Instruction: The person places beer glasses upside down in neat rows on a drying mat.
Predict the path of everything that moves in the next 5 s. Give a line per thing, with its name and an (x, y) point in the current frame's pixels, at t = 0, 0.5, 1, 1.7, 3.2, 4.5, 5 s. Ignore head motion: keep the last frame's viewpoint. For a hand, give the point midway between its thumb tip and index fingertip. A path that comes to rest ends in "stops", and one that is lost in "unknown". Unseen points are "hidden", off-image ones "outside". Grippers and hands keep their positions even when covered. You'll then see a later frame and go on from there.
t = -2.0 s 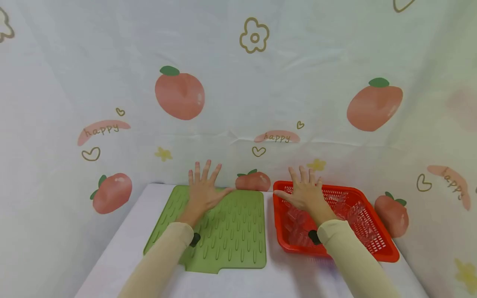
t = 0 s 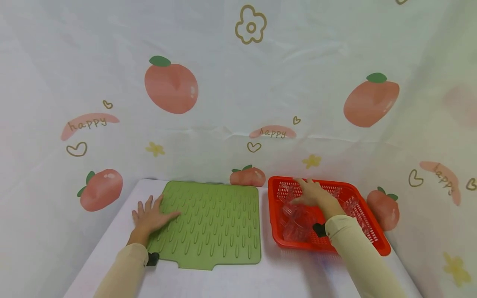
clear beer glass with handle: (292, 201) (292, 200) (294, 192) (295, 175) (248, 178) (207, 190) (199, 192)
right hand: (291, 193) (291, 193) (293, 184) (299, 168) (260, 180) (217, 191) (209, 193)

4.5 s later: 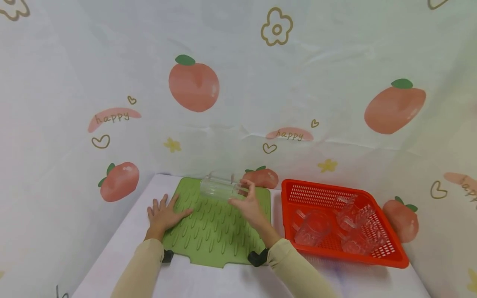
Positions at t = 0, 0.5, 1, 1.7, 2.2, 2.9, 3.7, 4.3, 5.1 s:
clear beer glass with handle: (223, 188) (215, 190) (205, 190) (202, 189) (203, 190) (201, 191) (199, 192) (197, 193) (204, 187)
left hand: (180, 203) (180, 203) (179, 203) (183, 181) (186, 184) (187, 186) (193, 186) (193, 186) (170, 200)
right hand: (232, 190) (224, 191) (213, 191) (210, 192) (212, 190) (209, 192) (200, 197) (198, 199) (202, 192)

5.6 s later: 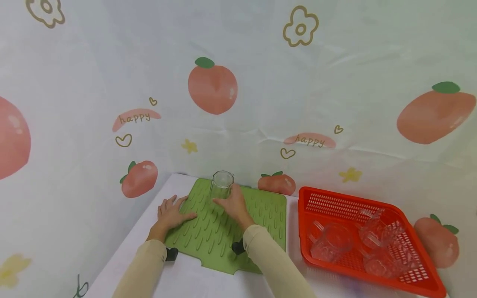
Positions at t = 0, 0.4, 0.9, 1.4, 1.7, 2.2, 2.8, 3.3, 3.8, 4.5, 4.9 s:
clear beer glass with handle: (222, 188) (216, 189) (213, 189) stops
right hand: (217, 193) (212, 191) (211, 191) (210, 191) (213, 189) (217, 191) (220, 191) (232, 191) (246, 196) (267, 199) (288, 204)

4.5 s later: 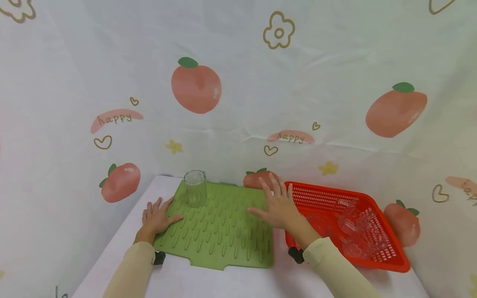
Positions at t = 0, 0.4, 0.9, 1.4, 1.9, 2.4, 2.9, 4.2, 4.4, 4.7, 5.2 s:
clear beer glass with handle: (317, 226) (317, 226) (317, 226) (317, 226) (317, 226) (313, 232) (314, 230) (318, 202) (316, 199) (311, 196) (300, 194)
right hand: (253, 194) (272, 198) (294, 203) (305, 214) (304, 223) (304, 227) (307, 222) (324, 194) (325, 192) (320, 190) (311, 189)

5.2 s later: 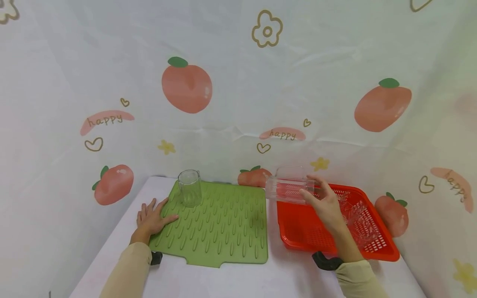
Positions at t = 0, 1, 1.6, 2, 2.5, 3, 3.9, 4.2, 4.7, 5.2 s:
clear beer glass with handle: (291, 189) (261, 186) (252, 182) (247, 182) (244, 183) (239, 184) (236, 187) stops
left hand: (168, 210) (168, 209) (168, 209) (158, 191) (181, 167) (214, 175) (222, 187) (220, 188) (221, 188) (224, 188)
right hand: (303, 184) (272, 183) (259, 179) (255, 179) (251, 179) (248, 181) (244, 183) (243, 183) (234, 190) (231, 193)

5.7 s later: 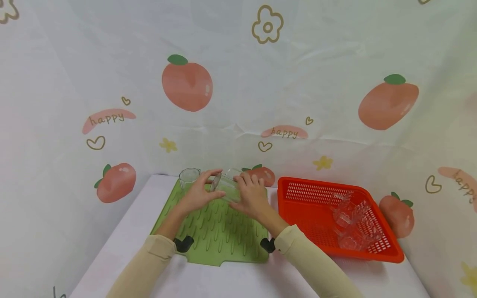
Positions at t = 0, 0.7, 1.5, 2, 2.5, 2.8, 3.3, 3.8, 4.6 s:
left hand: (221, 181) (189, 164) (163, 183) (167, 196) (171, 201) stops
right hand: (229, 192) (230, 189) (228, 187) (230, 188) (229, 190) (229, 192) (230, 193) (234, 190) (236, 184)

